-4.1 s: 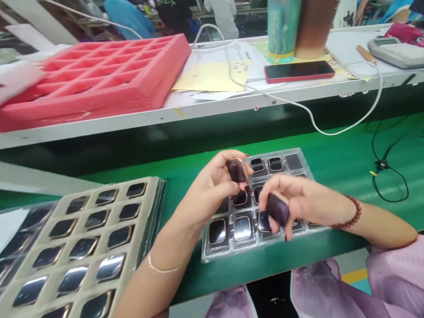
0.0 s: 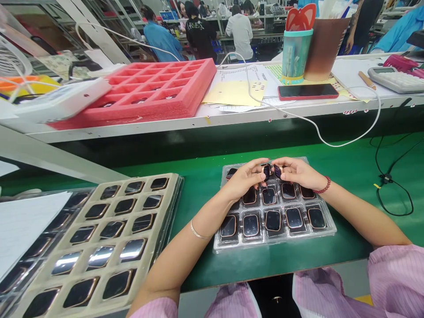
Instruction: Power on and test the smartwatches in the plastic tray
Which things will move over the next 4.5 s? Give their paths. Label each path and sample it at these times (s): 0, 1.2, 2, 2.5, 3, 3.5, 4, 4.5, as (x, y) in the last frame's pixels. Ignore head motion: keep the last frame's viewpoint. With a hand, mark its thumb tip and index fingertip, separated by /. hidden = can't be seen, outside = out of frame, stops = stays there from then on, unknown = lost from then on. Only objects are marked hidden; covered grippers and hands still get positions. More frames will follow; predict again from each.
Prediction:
square rose-gold smartwatch: (266, 171) (262, 168) (237, 187) (235, 194) (233, 203) (233, 203) (233, 203) hidden
square rose-gold smartwatch: (277, 171) (278, 169) (299, 166) (301, 167) hidden hidden hidden hidden
square rose-gold smartwatch: (249, 195) (249, 195) (249, 195) (250, 198) (263, 168) (263, 167) (261, 170) (262, 173)
square rose-gold smartwatch: (269, 195) (269, 195) (269, 195) (270, 196) (285, 165) (280, 165) (280, 168) (283, 170)
left hand: (269, 175)/(269, 161) (267, 172)/(266, 160) (239, 183)/(244, 182) (249, 199)/(248, 194) (267, 168)/(267, 165) (263, 166)/(266, 156) (265, 177)/(269, 165) (266, 173)/(270, 168)
right hand: (279, 177)/(271, 165) (279, 175)/(270, 162) (299, 160)/(294, 158) (269, 197)/(270, 194) (279, 166)/(275, 159) (280, 166)/(274, 154) (279, 173)/(272, 163) (278, 172)/(275, 169)

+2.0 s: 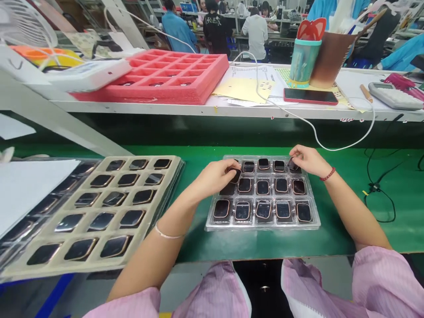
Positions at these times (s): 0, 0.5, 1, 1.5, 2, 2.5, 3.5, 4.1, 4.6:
square rose-gold smartwatch: (234, 175) (231, 181) (228, 188) (228, 188) (228, 188) hidden hidden hidden hidden
square rose-gold smartwatch: (244, 185) (245, 186) (259, 161) (259, 160) (258, 162) stops
square rose-gold smartwatch: (263, 186) (262, 187) (280, 161) (275, 160) (275, 162) (277, 164) (276, 164) (277, 163) (274, 167)
left hand: (236, 172)/(240, 172) (244, 188)/(243, 184) (264, 162)/(264, 159) (260, 159)/(264, 151) (260, 170)/(266, 160) (262, 166)/(266, 162) (262, 168)/(265, 163) (262, 169)/(265, 161) (260, 170)/(263, 159)
right hand: (295, 159)/(290, 158) (262, 189)/(263, 186) (275, 162)/(272, 155) (276, 162)/(272, 150) (274, 168)/(269, 158) (273, 166)/(271, 164) (271, 170)/(269, 164) (271, 172)/(268, 163) (273, 174)/(268, 166)

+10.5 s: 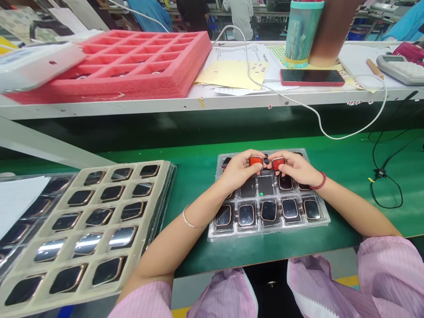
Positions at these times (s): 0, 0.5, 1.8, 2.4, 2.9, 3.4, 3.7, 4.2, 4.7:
square rose-gold smartwatch: (278, 163) (281, 166) (282, 166) (279, 163) (280, 165) (276, 163) (276, 162) (277, 164) (280, 155)
left hand: (266, 167)/(265, 159) (264, 156)/(265, 160) (264, 170)/(266, 159) (260, 168)/(264, 151) (263, 169)/(265, 153) (261, 170)/(264, 153) (262, 170)/(264, 152) (264, 169)/(264, 158) (265, 171)/(262, 148)
right hand: (276, 169)/(268, 161) (274, 167)/(272, 167) (275, 171)/(273, 168) (277, 172)/(271, 163) (277, 173)/(271, 165) (279, 171)/(269, 162) (279, 173)/(268, 161) (279, 172)/(267, 160) (276, 169)/(272, 145)

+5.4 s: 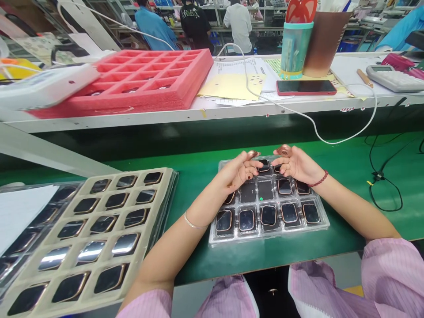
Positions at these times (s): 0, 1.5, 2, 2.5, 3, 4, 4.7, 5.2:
square rose-gold smartwatch: (254, 155) (260, 167) (260, 168) (259, 170) (259, 170) (261, 169) (260, 168) (263, 180)
square rose-gold smartwatch: (281, 152) (281, 166) stops
left hand: (253, 152)/(260, 155) (264, 175)/(266, 161) (264, 176)/(266, 162) (265, 171)/(266, 165) (264, 174)/(267, 164) (263, 176)/(268, 163) (262, 175)/(266, 163) (264, 200)/(273, 177)
right hand: (286, 148)/(276, 154) (276, 174)/(272, 164) (276, 175)/(272, 166) (276, 172)/(272, 166) (277, 171)/(272, 166) (277, 176)/(272, 168) stops

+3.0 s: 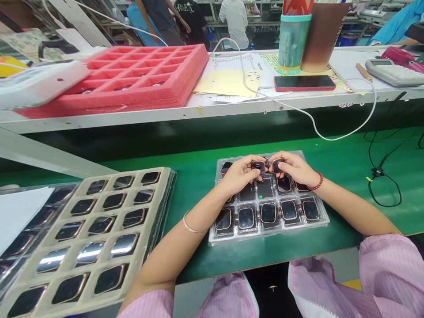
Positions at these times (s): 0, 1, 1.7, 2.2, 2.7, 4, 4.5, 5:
square rose-gold smartwatch: (258, 168) (259, 167) (258, 166) (262, 178) (266, 224) (257, 167) (222, 202) (254, 176)
square rose-gold smartwatch: (279, 166) (279, 166) (278, 165) (278, 165) (276, 167) (278, 164) (322, 177) (317, 176)
left hand: (262, 172)/(266, 162) (261, 174)/(266, 160) (260, 173)/(264, 161) (262, 198)/(271, 174) (259, 233)/(276, 206) (262, 170)/(264, 162) (216, 216)/(250, 174) (254, 195)/(264, 163)
right hand: (275, 168)/(270, 163) (275, 173)/(270, 165) (275, 174)/(270, 166) (277, 174)/(270, 164) (280, 160)/(265, 157) (275, 169)/(269, 160) (324, 192)/(296, 161) (300, 184)/(285, 161)

